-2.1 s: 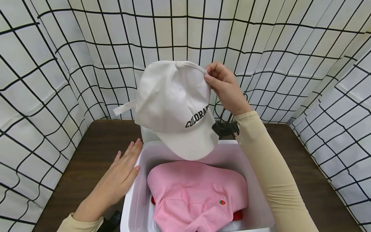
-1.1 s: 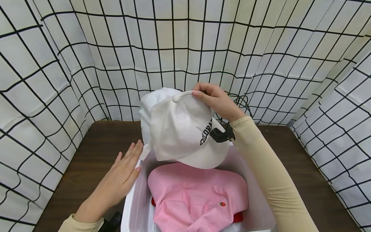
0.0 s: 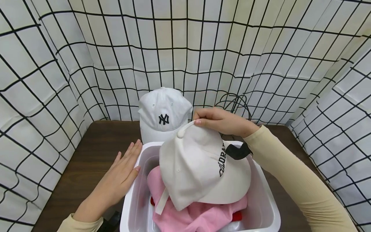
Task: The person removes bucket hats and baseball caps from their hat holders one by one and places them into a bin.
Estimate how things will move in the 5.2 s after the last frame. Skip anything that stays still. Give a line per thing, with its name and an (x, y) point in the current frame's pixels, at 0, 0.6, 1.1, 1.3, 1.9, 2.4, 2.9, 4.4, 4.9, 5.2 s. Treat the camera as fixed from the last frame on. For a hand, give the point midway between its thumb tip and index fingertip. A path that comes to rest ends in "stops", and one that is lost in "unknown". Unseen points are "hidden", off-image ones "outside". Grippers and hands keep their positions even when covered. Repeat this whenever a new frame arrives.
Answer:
cream Colorado baseball cap: (201, 167) (197, 195) (193, 197) (193, 197) (187, 200) (187, 202) hidden (186, 203) (186, 202) (186, 199)
right hand: (189, 126) (177, 158) (168, 168) (169, 168) (168, 192) (165, 196) unknown

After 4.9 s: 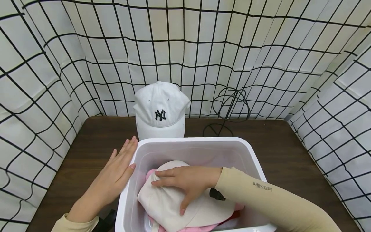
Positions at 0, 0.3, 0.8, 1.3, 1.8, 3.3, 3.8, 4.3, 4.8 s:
right hand: (160, 197) (158, 177) (167, 134) (170, 111) (171, 98) (165, 97) (165, 100) stops

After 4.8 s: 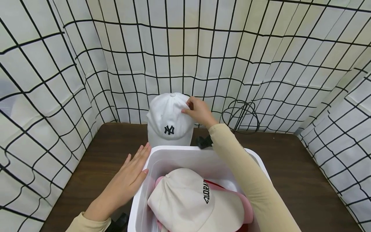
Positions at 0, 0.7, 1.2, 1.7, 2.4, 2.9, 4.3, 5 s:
white NY baseball cap: (170, 121) (172, 121) (174, 121) (173, 119) (173, 110) (179, 108) (204, 171) (197, 196)
right hand: (178, 110) (180, 108) (180, 106) (174, 102) (177, 87) (186, 82) (219, 132) (193, 158)

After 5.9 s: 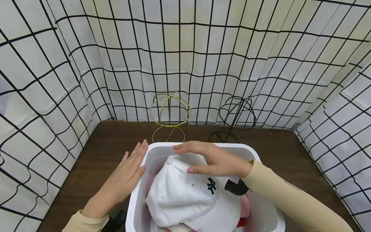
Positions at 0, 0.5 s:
right hand: (174, 162) (165, 190)

